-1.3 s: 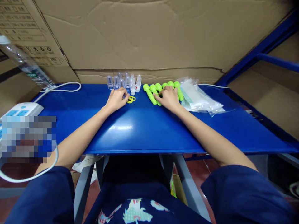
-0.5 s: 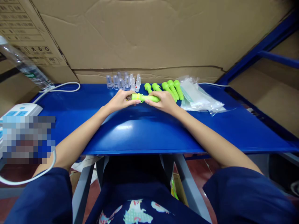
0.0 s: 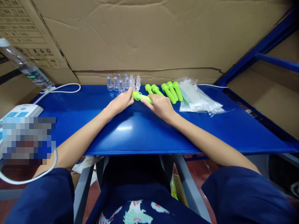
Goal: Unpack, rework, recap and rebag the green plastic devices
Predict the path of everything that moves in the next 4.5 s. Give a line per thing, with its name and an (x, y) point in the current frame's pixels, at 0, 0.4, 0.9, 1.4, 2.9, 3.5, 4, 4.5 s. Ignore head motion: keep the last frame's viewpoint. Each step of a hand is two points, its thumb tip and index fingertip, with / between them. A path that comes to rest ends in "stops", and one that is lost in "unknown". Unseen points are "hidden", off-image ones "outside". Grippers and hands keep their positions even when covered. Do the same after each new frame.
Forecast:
green plastic device: (150, 92) (150, 92) (150, 92) (150, 92) (150, 92) (150, 92) (144, 95) (143, 97)
green plastic device: (145, 99) (145, 97) (144, 99) (145, 99) (137, 97) (159, 91) (153, 91) (153, 91)
yellow ring: (133, 95) (133, 93) (133, 96) (133, 98) (127, 89) hidden hidden hidden
left hand: (133, 97)/(134, 95) (131, 95)/(132, 96) (139, 99)/(142, 90) (141, 106)/(140, 94) (125, 80)/(128, 91) (126, 95)/(127, 93) (126, 92)/(126, 92) (138, 97)/(134, 86)
right hand: (141, 100)/(147, 100) (142, 98)/(147, 99) (142, 101)/(145, 101) (145, 101)/(145, 102) (137, 94)/(139, 107) (158, 96)/(158, 88) (148, 96)/(152, 96) (143, 103)/(144, 102)

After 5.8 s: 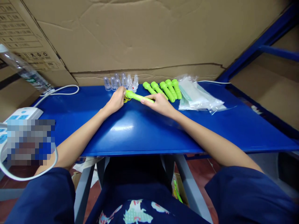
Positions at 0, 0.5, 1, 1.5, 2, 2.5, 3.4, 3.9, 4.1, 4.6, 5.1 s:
yellow ring: (126, 94) (127, 96) (129, 98) (128, 96) (130, 99) (128, 101) (130, 92) (125, 94) (126, 94) (123, 96) hidden
left hand: (126, 92)/(126, 95) (128, 93)/(125, 96) (139, 106)/(136, 87) (136, 105)/(132, 95) (135, 105)/(130, 97) (134, 107)/(128, 99) (132, 91)/(137, 88) (132, 93)/(129, 93) (126, 88)/(126, 93) (125, 85)/(125, 94) (133, 89)/(128, 95)
right hand: (140, 100)/(140, 102) (145, 99)/(146, 104) (149, 99)/(149, 106) (149, 98)/(148, 106) (150, 99)/(150, 106) (148, 101)/(152, 107) (150, 93)/(147, 103) (141, 95)/(138, 107) (141, 95)/(140, 108) (141, 97)/(141, 108) (132, 103)/(130, 96)

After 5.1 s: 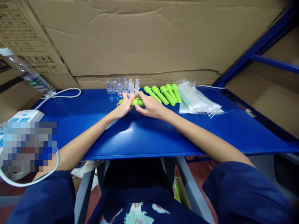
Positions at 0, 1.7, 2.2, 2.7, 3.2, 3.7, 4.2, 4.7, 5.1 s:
green plastic device: (138, 103) (152, 100) (147, 95) (146, 96) (146, 96) (146, 96) (146, 96) (146, 96) (146, 92)
left hand: (135, 93)/(130, 98) (128, 95)/(127, 90) (119, 101)/(121, 93) (124, 102)/(123, 95) (121, 98)/(121, 93) (118, 98)/(118, 94) (111, 98)/(116, 97) (112, 98)/(113, 95) (113, 90)/(116, 87)
right hand: (135, 106)/(132, 100) (145, 97)/(144, 87) (146, 96)/(146, 89) (131, 102)/(125, 100) (168, 100)/(165, 97) (149, 100)/(152, 96) (158, 93)/(157, 91) (160, 94)/(157, 94) (146, 94)/(146, 89)

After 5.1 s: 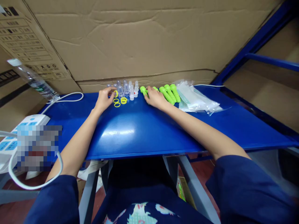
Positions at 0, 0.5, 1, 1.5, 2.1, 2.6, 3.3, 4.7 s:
green plastic device: (146, 94) (148, 97) (146, 108) (147, 104) (144, 108) (143, 107) (143, 109) (144, 110)
yellow ring: (115, 94) (124, 93) (136, 98) (139, 91) (141, 93) (142, 93) (140, 94) (141, 96)
left hand: (114, 93)/(117, 90) (125, 94)/(123, 91) (137, 97)/(136, 97) (138, 91)/(142, 87) (140, 94)/(139, 91) (142, 98)/(140, 90) (140, 95)/(137, 97) (142, 97)/(138, 98)
right hand: (146, 95)/(146, 90) (145, 96)/(147, 85) (140, 106)/(137, 93) (140, 102)/(140, 89) (136, 95)/(140, 94) (139, 99)/(142, 92) (136, 100)/(143, 97) (136, 103)/(142, 98)

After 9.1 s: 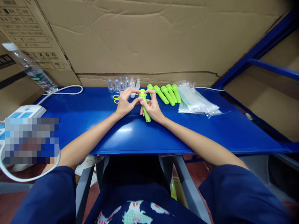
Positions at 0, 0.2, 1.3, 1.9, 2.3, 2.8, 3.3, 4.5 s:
green plastic device: (145, 106) (144, 108) (146, 106) (146, 108) (146, 108) (146, 106) (145, 108) (148, 96)
left hand: (142, 97)/(139, 95) (141, 97)/(139, 96) (142, 98)/(138, 96) (141, 99)/(141, 97) (140, 96)/(137, 98) (138, 96)/(137, 98) (138, 92)/(138, 96) (126, 100)/(125, 100)
right hand: (138, 102)/(143, 95) (137, 102)/(143, 96) (139, 102)/(144, 94) (138, 105)/(143, 96) (138, 106)/(142, 95) (138, 104)/(143, 96) (137, 105)/(143, 98) (149, 90)/(151, 85)

